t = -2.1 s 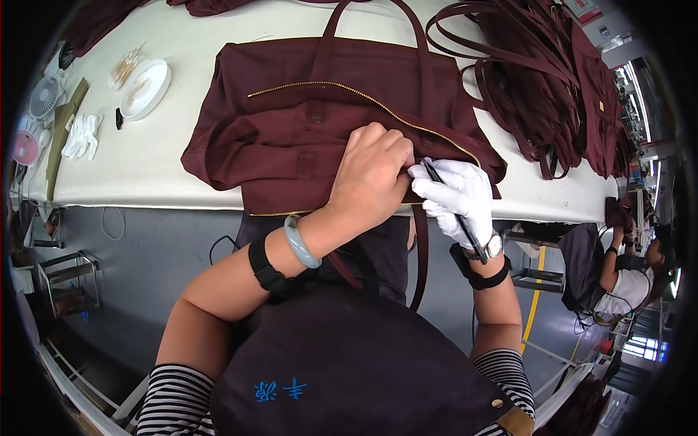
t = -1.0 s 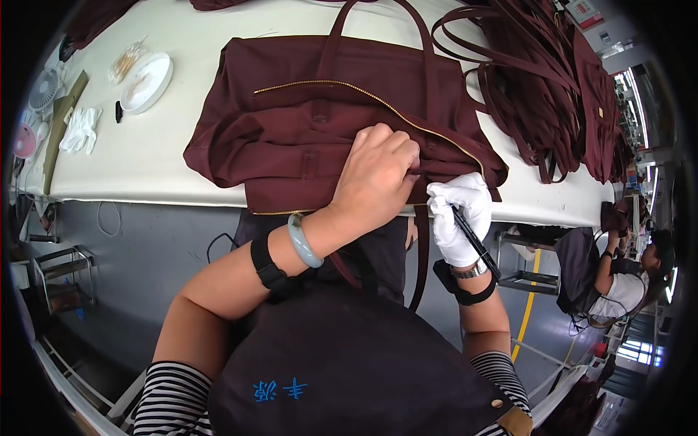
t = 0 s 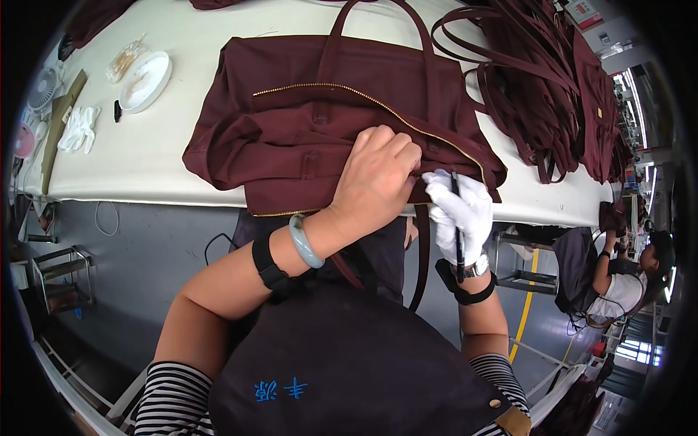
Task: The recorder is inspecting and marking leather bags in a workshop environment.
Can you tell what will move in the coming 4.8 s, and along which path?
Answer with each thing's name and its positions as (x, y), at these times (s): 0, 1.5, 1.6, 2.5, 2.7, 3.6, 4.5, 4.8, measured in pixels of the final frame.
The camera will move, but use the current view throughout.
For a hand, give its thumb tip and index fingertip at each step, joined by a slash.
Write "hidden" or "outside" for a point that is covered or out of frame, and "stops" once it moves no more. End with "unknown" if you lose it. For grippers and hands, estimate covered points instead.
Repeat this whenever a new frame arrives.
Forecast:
burgundy tote bag: (335, 121) (359, 128) (361, 128) outside hidden outside outside outside
black marker pen: (458, 227) (573, 240) (569, 240) (522, 201) (518, 206) (513, 219) (508, 208) (509, 207)
left hand: (407, 175)/(408, 170) (320, 130)/(345, 83) (280, 72)/(257, 32) unknown
right hand: (426, 206)/(425, 187) (586, 251)/(591, 238) (582, 243)/(588, 230) (526, 186)/(526, 174) (522, 190)/(524, 178) (520, 200)/(520, 187) (510, 179)/(515, 170) (512, 178)/(516, 168)

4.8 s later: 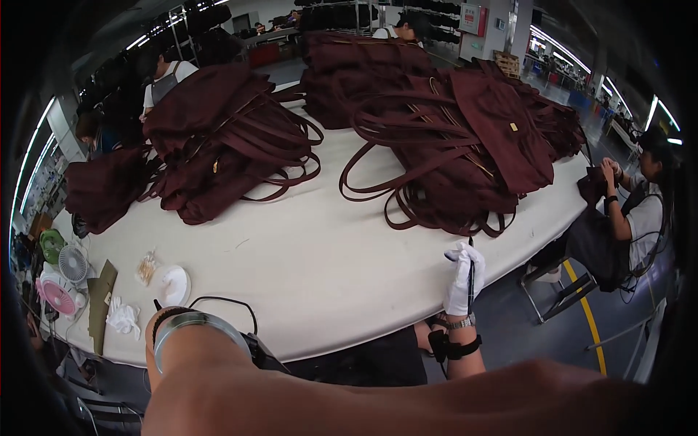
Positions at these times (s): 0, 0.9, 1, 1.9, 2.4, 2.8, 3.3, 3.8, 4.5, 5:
burgundy tote bag: (502, 128) (502, 128) (502, 128) (546, 90) (491, 174) (318, 252) (332, 317) (301, 283) (306, 258) (310, 251)
black marker pen: (471, 279) (470, 289) (469, 281) (583, 359) hidden hidden hidden (491, 282) (552, 293) (512, 307)
left hand: (270, 423)/(291, 432) (486, 245)/(516, 239) (475, 221)/(497, 214) (532, 27)/(517, 30) (234, 82)/(263, 61) (250, 300)/(290, 285) (322, 363)/(359, 378) (288, 310)/(321, 310) (339, 358)/(353, 364) (291, 290)/(321, 267)
right hand: (462, 256)/(461, 247) (464, 259)/(465, 250) (465, 259)/(465, 250) (596, 342)/(603, 331) (629, 324)/(637, 313) (614, 346)/(629, 320) (480, 275)/(479, 256) (479, 241)/(477, 227) (554, 261)/(554, 239) (508, 279)/(507, 261)

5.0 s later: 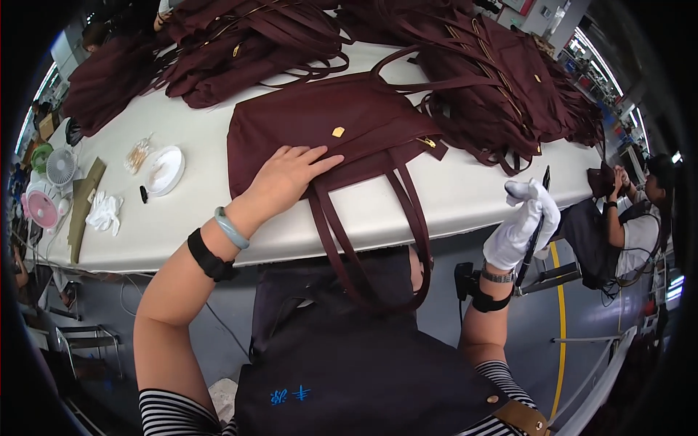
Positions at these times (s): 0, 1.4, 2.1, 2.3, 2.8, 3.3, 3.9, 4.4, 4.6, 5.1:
burgundy tote bag: (327, 140) (318, 176) (312, 172) (311, 171) (325, 171) (328, 179) (319, 174) stops
black marker pen: (534, 231) (400, 195) (395, 197) (393, 202) (457, 213) (449, 214) (425, 197) (419, 202) (419, 201) (411, 198)
left hand: (299, 177)/(337, 156) (302, 181)/(310, 169) (315, 205)/(320, 190) (316, 203)/(320, 189) (294, 214)/(314, 193) (361, 170)/(367, 158) (371, 172)/(371, 165) stops
right hand: (536, 200)/(536, 182) (371, 178)/(357, 170) (358, 187)/(351, 188) (352, 192)/(348, 193) (451, 206)/(432, 188) (433, 186)/(424, 173) (391, 179)/(398, 169) (383, 185)/(390, 175) (383, 185)/(390, 175) (386, 187)/(380, 174)

